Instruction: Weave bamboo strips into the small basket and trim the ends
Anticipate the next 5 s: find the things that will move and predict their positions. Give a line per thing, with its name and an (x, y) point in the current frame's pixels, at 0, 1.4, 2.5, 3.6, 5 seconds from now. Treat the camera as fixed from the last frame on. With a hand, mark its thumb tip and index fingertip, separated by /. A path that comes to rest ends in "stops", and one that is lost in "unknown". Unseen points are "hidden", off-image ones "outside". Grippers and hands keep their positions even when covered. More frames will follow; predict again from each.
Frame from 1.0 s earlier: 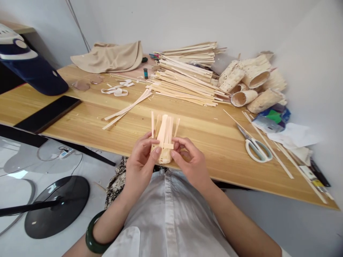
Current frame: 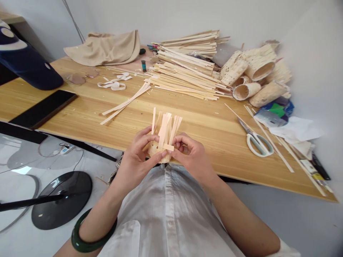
left hand: (168, 154)/(162, 143) (161, 142)/(156, 147) (160, 144)/(155, 150) (168, 161)/(165, 147) (158, 135)/(166, 136)
right hand: (168, 150)/(171, 148) (164, 152)/(170, 154) (166, 155)/(164, 152) (172, 149)/(169, 149) (160, 158)/(159, 138)

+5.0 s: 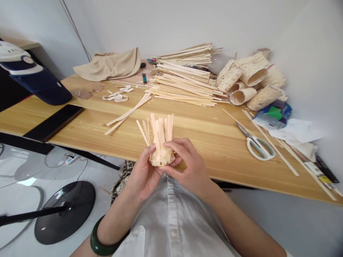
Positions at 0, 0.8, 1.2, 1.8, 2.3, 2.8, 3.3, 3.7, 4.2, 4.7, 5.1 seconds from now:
small woven bamboo basket: (161, 148) (160, 145) (159, 149) (157, 154) (165, 140) (172, 138) (168, 142) (166, 144) (167, 146) (173, 140) (170, 144)
left hand: (159, 143)/(167, 143) (154, 142)/(166, 142) (155, 144)/(169, 144) (156, 143)/(168, 150) (153, 142)/(160, 138) (170, 157)/(155, 136) (170, 158)/(164, 140) (171, 161)/(164, 145) (172, 164)/(167, 148) (172, 161)/(166, 140) (171, 160)/(169, 137)
right hand: (161, 165)/(160, 146) (161, 167)/(171, 130) (160, 168)/(166, 140) (159, 172)/(161, 150) (173, 157)/(176, 139) (185, 143)/(165, 140) (174, 159)/(177, 135) (173, 160)/(175, 142) (173, 164)/(176, 145) (185, 152)/(182, 136) (178, 161)/(178, 138)

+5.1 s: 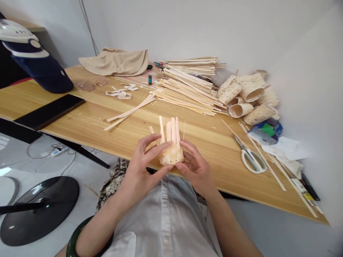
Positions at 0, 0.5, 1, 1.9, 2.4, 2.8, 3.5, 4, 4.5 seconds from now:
small woven bamboo basket: (171, 147) (164, 148) (161, 145) (165, 151) (166, 154) (166, 155) (162, 140) (161, 142) (164, 145)
left hand: (171, 163)/(172, 141) (167, 155)/(170, 149) (172, 160)/(162, 138) (167, 152)/(167, 152) (171, 155)/(170, 158) (172, 155)/(173, 157) (156, 137)/(168, 138) (163, 144)/(167, 142) (170, 149)/(171, 147)
right hand: (177, 165)/(179, 143) (177, 163)/(178, 145) (173, 143)/(168, 129) (166, 146)/(180, 161) (168, 144)/(174, 159) (167, 143)/(175, 157) (173, 157)/(173, 143) (164, 159)/(168, 144) (176, 150)/(172, 144)

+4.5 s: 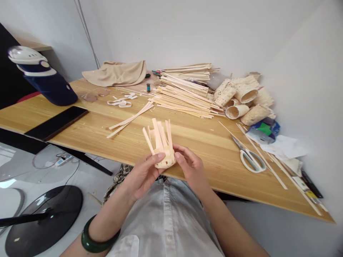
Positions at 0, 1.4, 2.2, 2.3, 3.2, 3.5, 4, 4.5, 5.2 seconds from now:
small woven bamboo basket: (162, 150) (151, 150) (148, 155) (147, 155) (146, 156) (147, 152) (146, 153) (140, 152) (143, 153)
white-handled scissors: (248, 155) (250, 158) (178, 184) (177, 183) (176, 183) (190, 172) (182, 182) (175, 185) (176, 187)
left hand: (168, 153)/(170, 151) (143, 145)/(162, 139) (141, 145)/(155, 142) (142, 147)/(154, 141) (141, 148)/(152, 144) (139, 145)/(155, 142) (146, 147)/(149, 144) (141, 148)/(141, 146) (149, 146)/(144, 140)
right hand: (174, 154)/(170, 148) (248, 153)/(234, 154) (180, 195)/(177, 174) (180, 191)/(176, 173) (180, 188)/(170, 169) (185, 179)/(184, 163) (181, 190)/(179, 172) (177, 187)/(173, 174) (178, 189)/(171, 176)

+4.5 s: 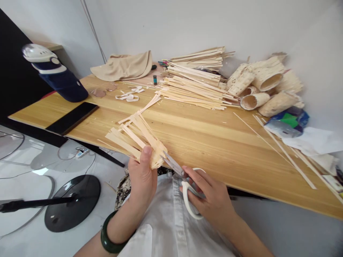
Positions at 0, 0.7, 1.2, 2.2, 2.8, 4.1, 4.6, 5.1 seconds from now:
small woven bamboo basket: (148, 146) (152, 147) (155, 140) (152, 140) (177, 133) (173, 145) (179, 149) (176, 150)
white-handled scissors: (185, 180) (187, 182) (208, 168) (199, 169) (199, 140) (273, 153) (285, 156) (285, 156)
left hand: (150, 142)/(150, 140) (157, 140)/(152, 133) (141, 131)/(153, 129) (133, 128)/(159, 128) (169, 139)/(166, 132) (175, 142)/(182, 139) (184, 149)/(189, 148) (191, 164)/(189, 150)
right hand: (188, 182)/(183, 168) (188, 184)/(181, 171) (200, 169)/(203, 157) (191, 176)/(194, 159) (189, 143)/(192, 133) (272, 150)/(273, 155) (184, 169)/(186, 158) (184, 170)/(186, 159)

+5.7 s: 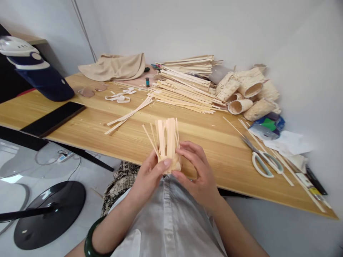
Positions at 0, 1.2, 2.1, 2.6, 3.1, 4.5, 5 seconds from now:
small woven bamboo basket: (168, 152) (175, 147) (172, 147) (176, 145) (177, 144) (167, 152) (166, 154)
left hand: (173, 156)/(171, 139) (170, 161)/(154, 132) (178, 164)/(168, 138) (174, 167)/(166, 142) (175, 164)/(169, 143) (165, 150)/(171, 143) (164, 149)/(171, 149)
right hand: (173, 170)/(174, 150) (180, 166)/(183, 145) (180, 158)/(177, 142) (176, 166)/(182, 143) (178, 163)/(178, 143) (172, 171)/(178, 147) (168, 171)/(167, 162)

